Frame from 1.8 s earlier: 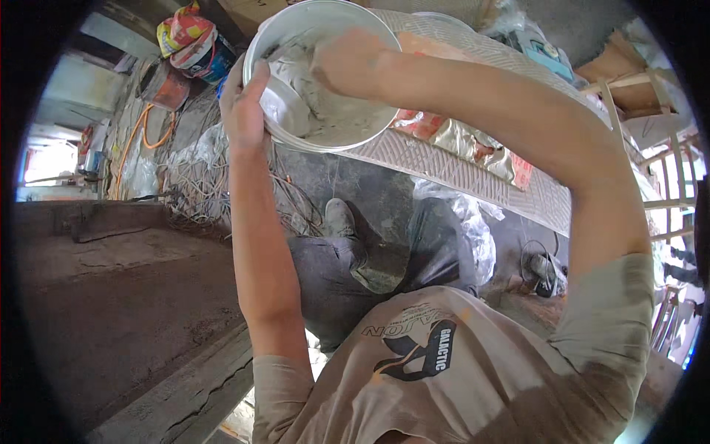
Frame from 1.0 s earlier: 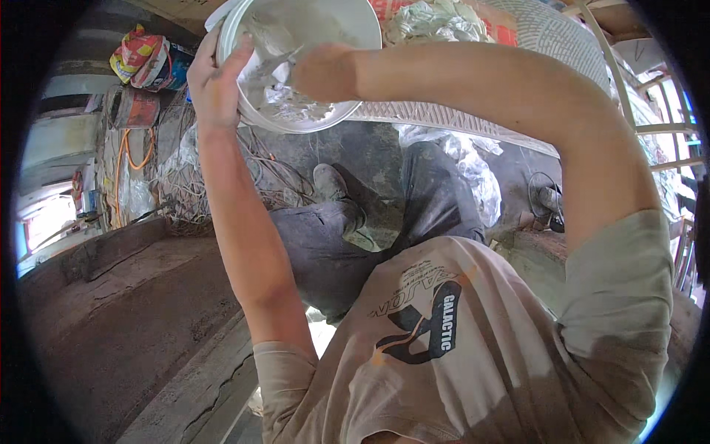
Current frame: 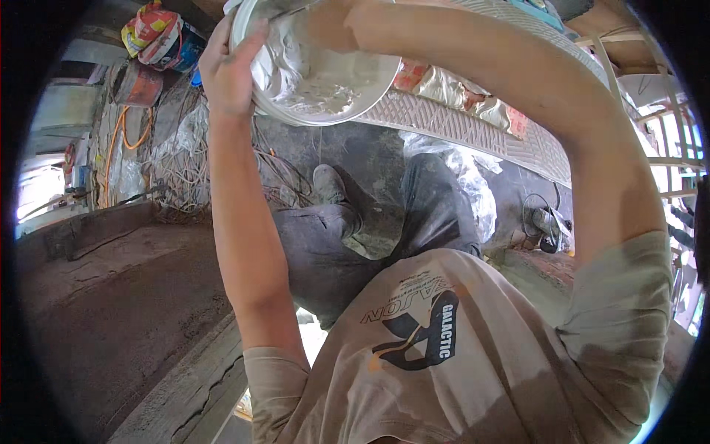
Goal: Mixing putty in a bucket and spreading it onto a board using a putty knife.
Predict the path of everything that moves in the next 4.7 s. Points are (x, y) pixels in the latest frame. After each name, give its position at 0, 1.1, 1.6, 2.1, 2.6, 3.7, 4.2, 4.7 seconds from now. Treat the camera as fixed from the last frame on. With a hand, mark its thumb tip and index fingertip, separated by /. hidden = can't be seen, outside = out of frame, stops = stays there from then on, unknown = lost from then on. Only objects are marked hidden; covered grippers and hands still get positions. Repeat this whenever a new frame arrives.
large white plastic bucket with blue label: (317, 55) (323, 82) (318, 73) (316, 56) (271, 30) (260, 33) (264, 35) (267, 37)
green-handled trowel: (286, 18) (318, 52) (317, 69) (315, 76) outside (496, 68) (518, 49) (515, 67)
left hand: (259, 22)/(253, 3) (287, 43)/outside (285, 44)/(254, 6) (270, 27)/(243, 1) (210, 31)/(206, 26) (188, 48)/(191, 43) (193, 51)/(192, 47) (195, 55)/(195, 46)
right hand: (317, 52)/(311, 37) (358, 58)/(354, 55) (347, 84)/(346, 84) (337, 98)/(326, 86) (382, 7)/(398, 9) (513, 87)/(527, 86) (523, 95)/(532, 97) (525, 106)/(536, 108)

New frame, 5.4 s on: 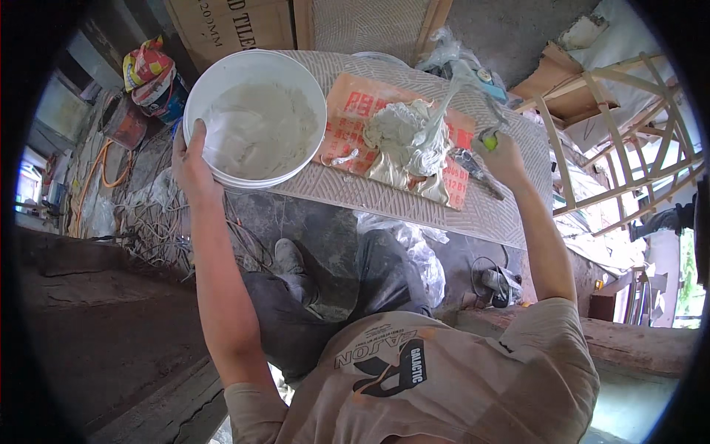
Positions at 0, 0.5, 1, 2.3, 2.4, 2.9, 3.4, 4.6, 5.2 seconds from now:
large white plastic bucket with blue label: (254, 120) (256, 120) (264, 115) (293, 114) (294, 119) (308, 129) (306, 136) (232, 117) (227, 121)
green-handled trowel: (479, 107) (486, 65) (374, 61) (340, 60) (330, 58) (340, 105) (350, 128) (416, 132) (420, 134)
left hand: (199, 122)/(196, 114) (199, 123)/(194, 114) (207, 117)/(199, 109) (276, 88)/(248, 75) (292, 95)/(266, 75) (311, 101)/(291, 68) (292, 105)/(269, 72) (183, 129)/(180, 119) (396, 173)/(385, 162)
right hand: (474, 144)/(486, 147) (483, 102)/(499, 104) (390, 105)/(410, 100) (383, 75)/(374, 54) (362, 71)/(362, 55) (349, 119)/(364, 112) (353, 140)/(374, 137) (435, 137)/(425, 156) (411, 143)/(394, 151)

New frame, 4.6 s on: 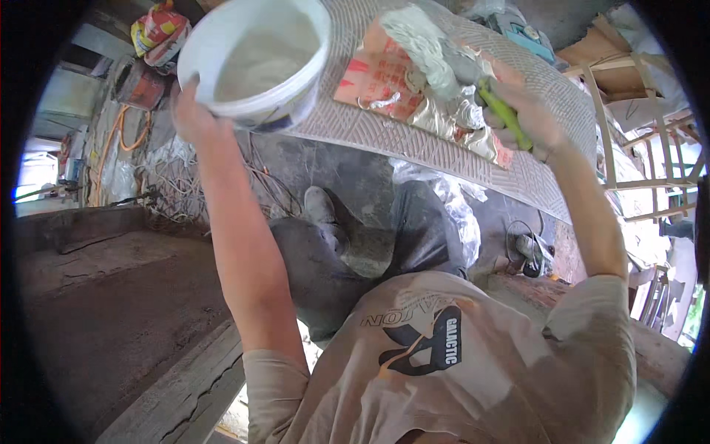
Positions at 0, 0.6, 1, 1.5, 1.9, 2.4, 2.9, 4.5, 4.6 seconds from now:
green-handled trowel: (470, 78) (471, 81) (456, 82) (427, 65) (435, 73) (428, 72) (476, 106) (484, 79) (490, 84)
dark-handled narrow putty knife: (525, 133) (525, 133) (521, 121) (542, 109) (502, 89) (490, 82) (476, 52) (535, 143) (535, 143)
left hand: (198, 77)/(194, 68) (446, 121)/(433, 108) (429, 106)/(423, 108) (411, 87)/(388, 80) (419, 91)/(401, 78) (418, 90)/(408, 78) (450, 118)/(445, 96) (440, 140)/(430, 121) (435, 140)/(424, 122)
right hand: (492, 86)/(479, 106) (462, 91)/(442, 97) (533, 122)/(538, 123) (549, 129)/(549, 131) (518, 105)/(522, 105) (506, 95)/(507, 95) (494, 59)/(505, 59) (478, 114)/(480, 117) (485, 119)/(489, 120)

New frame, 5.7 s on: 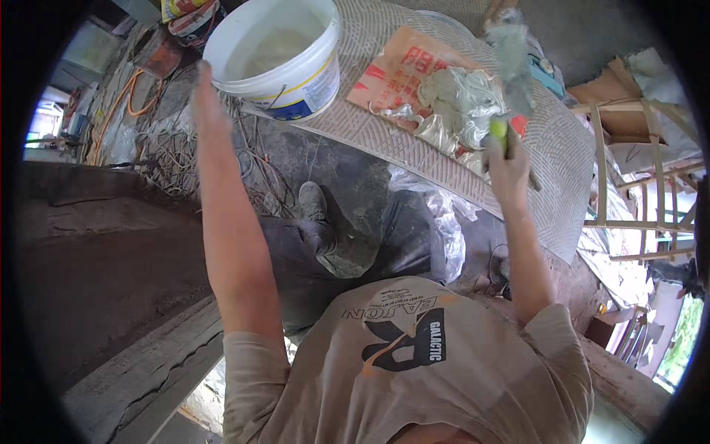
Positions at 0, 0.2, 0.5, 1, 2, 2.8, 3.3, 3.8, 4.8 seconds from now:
large white plastic bucket with blue label: (275, 58) (279, 53) (317, 47) (335, 68) (367, 58) (356, 49) (366, 51) (360, 53) (372, 54)
green-handled trowel: (508, 98) (498, 98) (455, 91) (321, 44) (396, 37) (349, 56) (363, 56) (321, 34) (329, 51)
left hand: (204, 66)/(204, 67) (217, 66)/(224, 58) (249, 47)/(248, 30) (291, 47)/(287, 21) outside outside outside outside (358, 13)/outside
right hand: (482, 142)/(486, 131) (500, 121)/(503, 112) (476, 100)/(472, 84) (367, 40)/(363, 45) (457, 57)/(442, 54) (378, 100)/(376, 81) (379, 70)/(376, 64) (336, 72)/(337, 63) (352, 65)/(351, 56)

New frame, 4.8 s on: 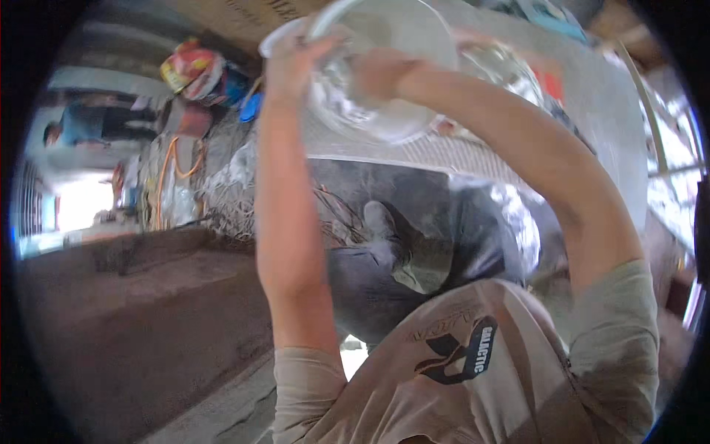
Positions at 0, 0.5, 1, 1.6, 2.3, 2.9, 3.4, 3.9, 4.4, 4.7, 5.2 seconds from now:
large white plastic bucket with blue label: (379, 67) (367, 76) (359, 77) (378, 74) (384, 67) (407, 62) (382, 90) (371, 87) (373, 70) (386, 74) (381, 87)
green-handled trowel: (339, 75) (350, 94) (331, 57) (346, 72) (357, 65) (396, 77) (421, 67) (409, 106) (374, 40) (379, 57) (376, 87)
left hand: (342, 34)/(334, 18) (315, 31)/(314, 18) (303, 20)/(304, 15) (343, 16)/outside (342, 32)/(329, 14) (369, 39)/(352, 21) (373, 72)/(340, 49) (371, 76)/(340, 55) (343, 56)/(317, 39) (356, 64)/(330, 40) (347, 72)/(322, 41)
right hand: (368, 83)/(363, 73) (373, 107)/(379, 101) (358, 72)/(364, 71) (374, 81)/(374, 79) (374, 77)/(381, 78) (418, 94)/(415, 91) (441, 83)/(442, 76) (427, 114)/(427, 105) (420, 51)/(422, 43) (410, 78)/(409, 72) (410, 101)/(409, 92)

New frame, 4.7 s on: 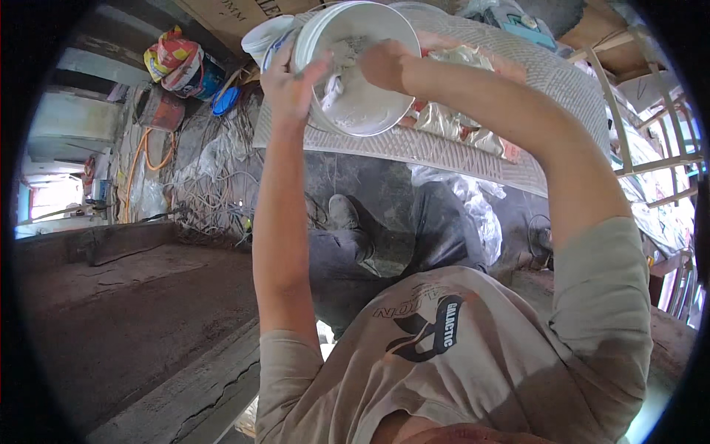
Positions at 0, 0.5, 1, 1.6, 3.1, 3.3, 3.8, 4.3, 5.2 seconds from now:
large white plastic bucket with blue label: (353, 69) (347, 80) (345, 81) (286, 61) (262, 79) stops
green-handled trowel: (348, 55) (344, 83) (334, 96) (369, 27) (445, 99) (437, 101) (455, 110) (448, 118) (420, 77)
dark-handled narrow putty knife: (530, 120) (530, 120) (530, 120) (530, 120) (530, 122) (528, 122) (511, 116) (491, 62) (471, 102)
left hand: (327, 58)/(306, 37) (319, 63)/(299, 37) (310, 67)/(291, 41) (223, 76)/(228, 67) (436, 119)/(429, 127) (430, 119)/(419, 120) (443, 119)/(432, 110) (434, 129)/(423, 118) (421, 105)/(410, 88)
right hand: (375, 75)/(376, 70) (374, 96)/(374, 89) (342, 114)/(358, 109) (401, 26)/(404, 30) (545, 134)/(554, 130) (541, 141)/(547, 142) (520, 127)/(524, 121) (503, 58)/(508, 54) (473, 106)/(474, 98)

